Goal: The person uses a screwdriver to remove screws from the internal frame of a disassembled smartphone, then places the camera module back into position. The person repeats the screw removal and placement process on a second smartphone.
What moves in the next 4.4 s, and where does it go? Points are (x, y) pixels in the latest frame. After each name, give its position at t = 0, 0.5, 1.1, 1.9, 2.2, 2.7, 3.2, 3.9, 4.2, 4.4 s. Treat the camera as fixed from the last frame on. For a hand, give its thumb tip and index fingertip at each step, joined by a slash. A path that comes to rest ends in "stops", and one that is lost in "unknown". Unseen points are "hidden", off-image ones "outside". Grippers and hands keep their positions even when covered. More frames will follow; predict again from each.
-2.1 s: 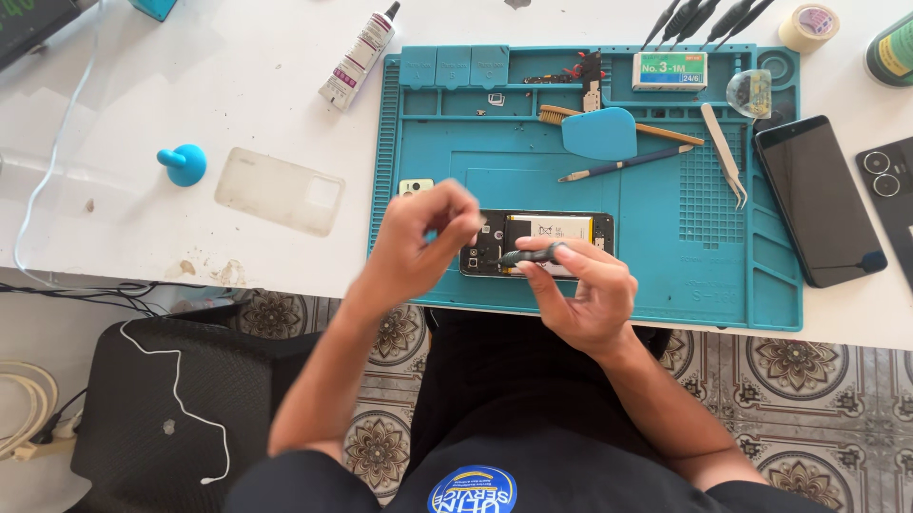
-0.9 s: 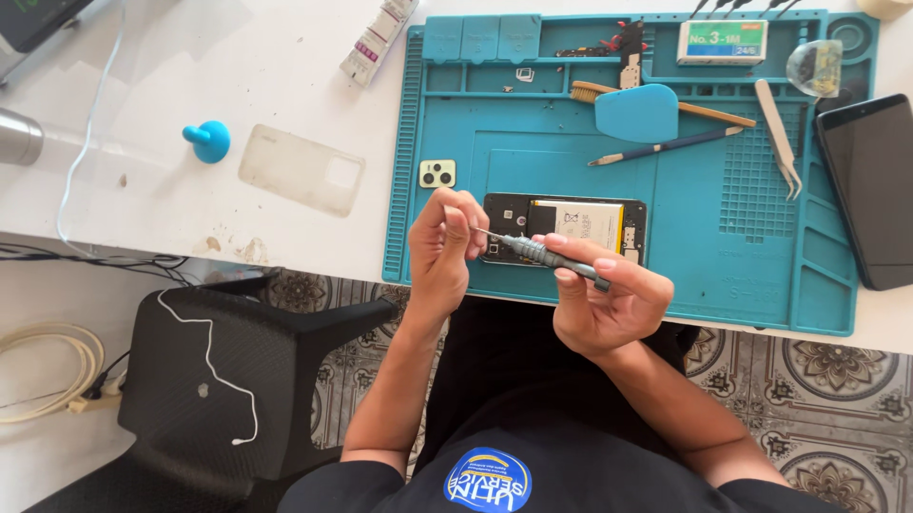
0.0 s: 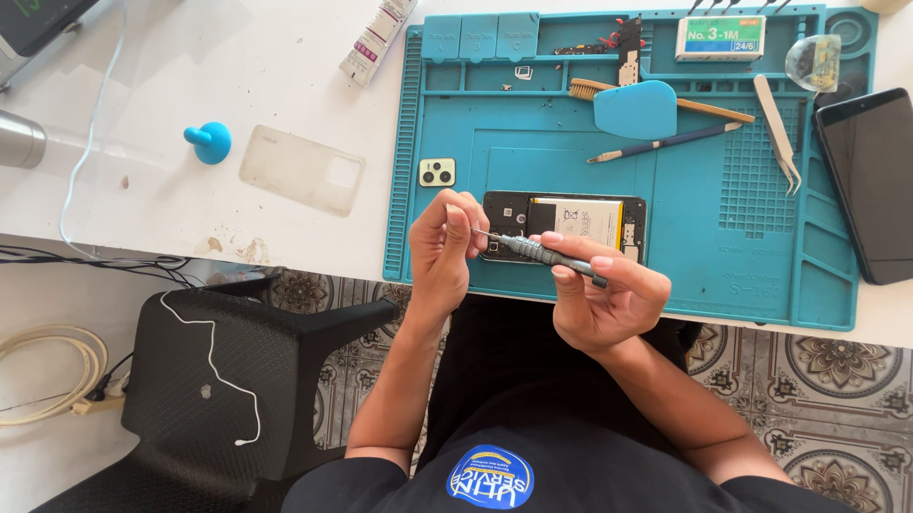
grey precision screwdriver: (548, 256) (558, 253) (535, 242) (500, 242) (494, 243) (485, 243) (482, 248) (495, 242) (500, 240) (504, 238)
left hand: (457, 211)/(472, 231) (478, 213)/(487, 232) (490, 238)/(499, 238) (477, 232)/(484, 229) (477, 232)/(484, 228) (475, 230)/(483, 219) (463, 215)/(484, 209) (559, 128)/(549, 121) (552, 91)/(537, 90) (484, 140)/(470, 146)
right hand: (560, 267)/(606, 258) (568, 262)/(626, 260) (530, 255)/(571, 228) (499, 254)/(512, 227) (495, 255)/(504, 230) (482, 272)/(486, 240) (483, 260)/(472, 246) (484, 263)/(479, 253) (483, 259)/(488, 241) (482, 241)/(506, 214)

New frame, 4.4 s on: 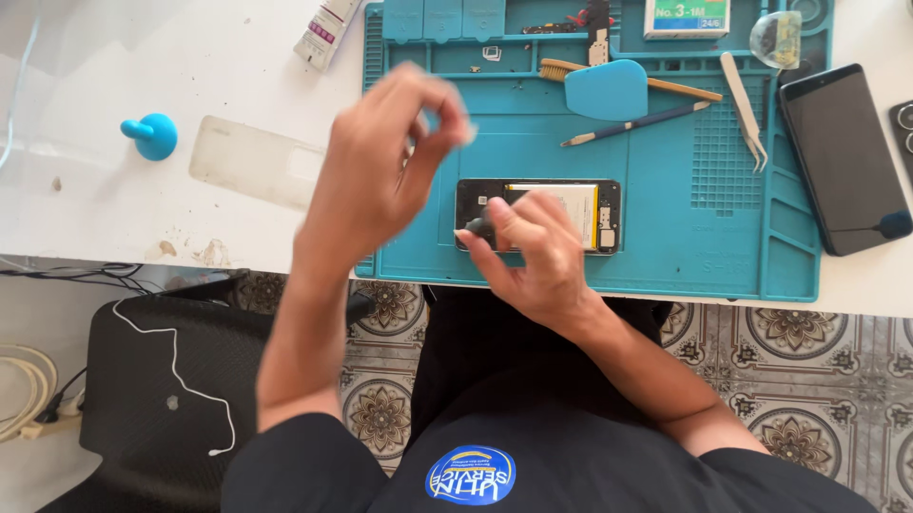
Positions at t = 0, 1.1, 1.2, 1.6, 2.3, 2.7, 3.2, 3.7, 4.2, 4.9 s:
grey precision screwdriver: (481, 228) (637, 214) (642, 198) (611, 209) (603, 214) (598, 216) (535, 229) (519, 242) stops
left hand: (456, 126)/(441, 133) (412, 177)/(425, 186) (415, 174)/(418, 180) (499, 187)/(487, 175) (446, 167)/(448, 185) (456, 198)/(459, 201) (434, 188)/(445, 204) (419, 183)/(439, 206) (426, 182)/(443, 205) (432, 186)/(450, 198)
right hand: (457, 232)/(482, 203) (626, 214)/(697, 218) (634, 205)/(716, 203) (598, 214)/(670, 213) (596, 218)/(676, 210) (591, 220)/(668, 211) (534, 238)/(589, 202) (512, 243)/(543, 210) (509, 244)/(540, 213) (509, 242)/(536, 218)

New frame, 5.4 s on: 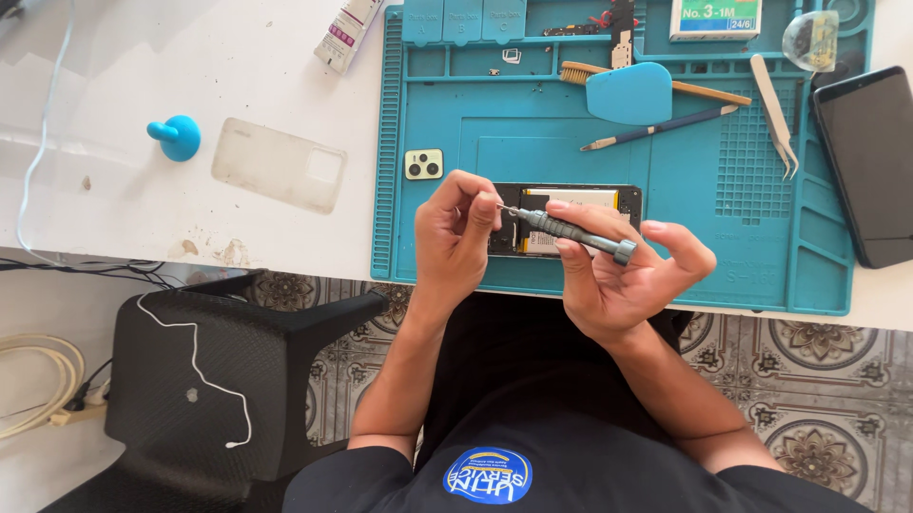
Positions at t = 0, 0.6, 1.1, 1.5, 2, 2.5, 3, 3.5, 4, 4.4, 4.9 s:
grey precision screwdriver: (568, 231) (574, 176) (557, 175) (530, 180) (531, 184) (541, 180) (527, 197) (524, 198) (525, 197) (508, 235) (510, 231)
left hand: (492, 189)/(498, 197) (529, 249)/(478, 181) (533, 250)/(480, 177) (521, 254)/(472, 169) (516, 95)/(521, 73) (541, 96)/(524, 91) (507, 80)/(473, 79) (431, 187)/(452, 196) (443, 184)/(459, 205) (417, 174)/(443, 197) (427, 179)/(453, 201)
right hand: (564, 239)/(639, 226) (568, 181)/(618, 162) (550, 181)/(589, 160) (528, 197)/(545, 167) (527, 198)/(543, 170) (538, 201)/(556, 168) (515, 211)/(538, 184) (515, 203)/(536, 187) (523, 205)/(539, 195) (503, 243)/(567, 239) (505, 238)/(571, 240)

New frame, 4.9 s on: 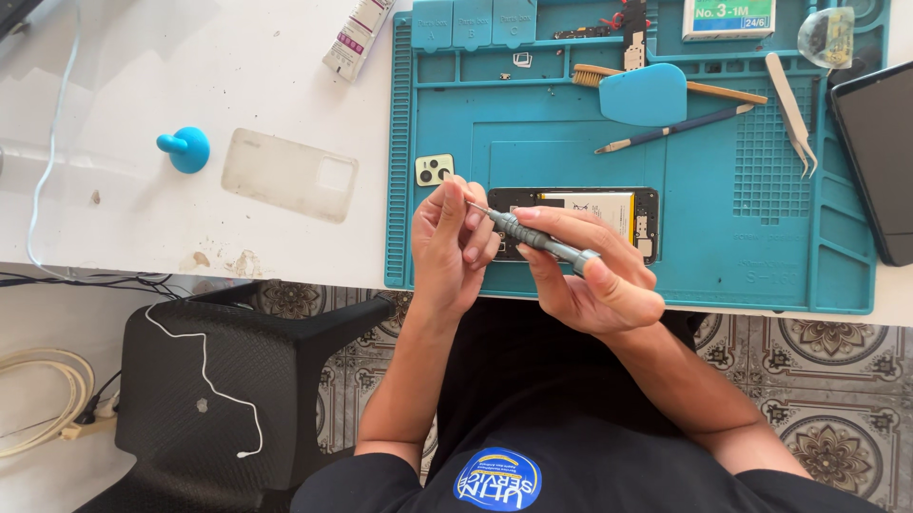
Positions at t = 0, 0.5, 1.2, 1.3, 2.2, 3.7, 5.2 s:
grey precision screwdriver: (536, 238) (540, 235) (547, 233) (544, 232) (570, 226) (500, 182) (499, 179)
left hand: (443, 186)/(469, 207) (451, 186)/(474, 212) (465, 190)/(482, 212) (463, 189)/(482, 211) (473, 197)/(494, 186) (507, 248)/(476, 209) (509, 247)/(477, 209)
right hand: (527, 244)/(604, 246) (532, 242)/(603, 248) (537, 239)/(607, 246) (536, 238)/(605, 244) (561, 237)/(638, 242) (512, 191)/(504, 166) (504, 186)/(503, 159)

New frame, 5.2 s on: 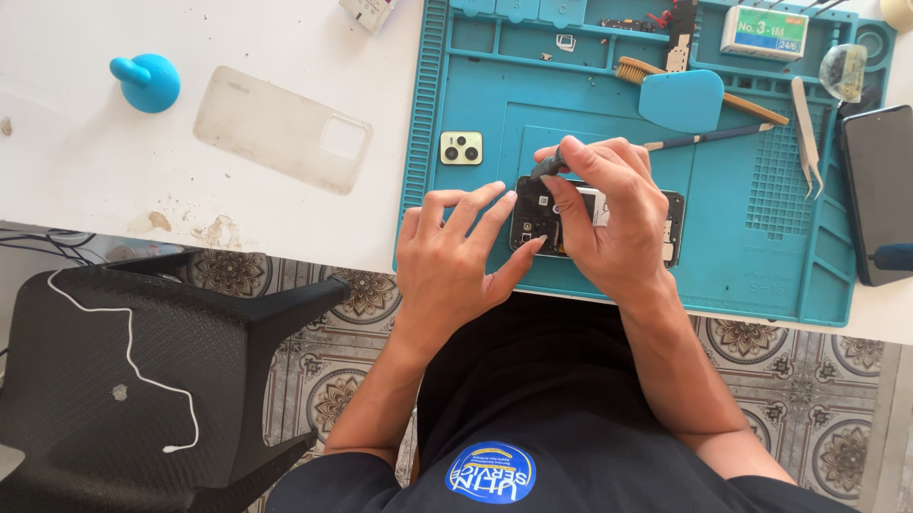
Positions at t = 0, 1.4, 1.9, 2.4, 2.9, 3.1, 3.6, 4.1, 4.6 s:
grey precision screwdriver: (549, 165) (652, 64) (658, 60) (633, 194) (628, 193) (631, 193) (628, 195) (595, 201) (582, 203)
right hand: (546, 174)/(567, 144) (644, 69)/(697, 59) (655, 65)/(712, 51) (640, 197)/(700, 177) (633, 197)/(689, 180) (635, 197)/(691, 180) (626, 204)/(684, 185) (583, 215)/(617, 190) (583, 219)/(595, 192)

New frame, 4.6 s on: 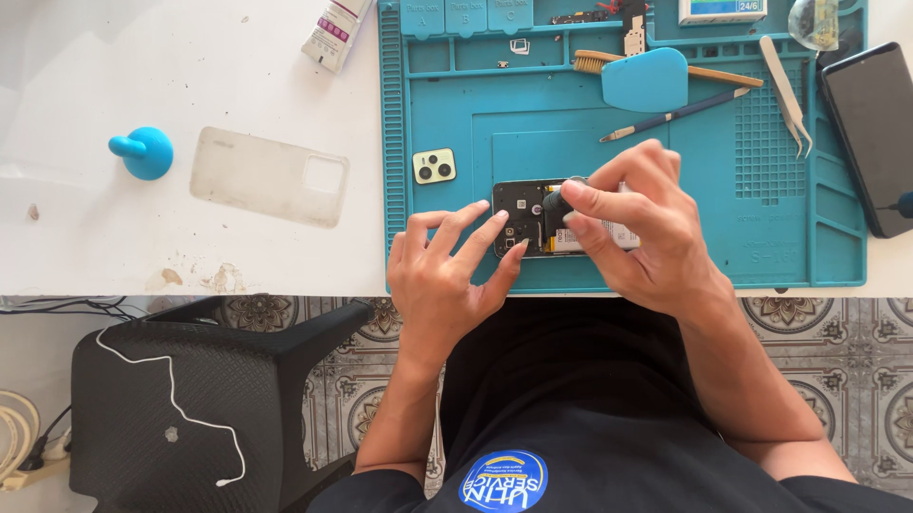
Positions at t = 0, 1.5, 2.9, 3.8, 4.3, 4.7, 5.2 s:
grey precision screwdriver: (559, 201) (594, 41) (683, 141) (651, 214) (625, 214) (815, 168) (731, 187)
left hand: (520, 241)/(500, 214) (517, 241)/(498, 216) (568, 181)/(553, 177) (485, 210)/(509, 214) (505, 217)/(518, 218) (646, 269)/(605, 224) (656, 270)/(644, 243)
right hand: (565, 215)/(567, 189) (598, 52)/(631, 25) (675, 154)/(762, 115) (639, 234)/(733, 208) (617, 234)/(717, 200) (811, 167)/outside (722, 198)/(785, 167)

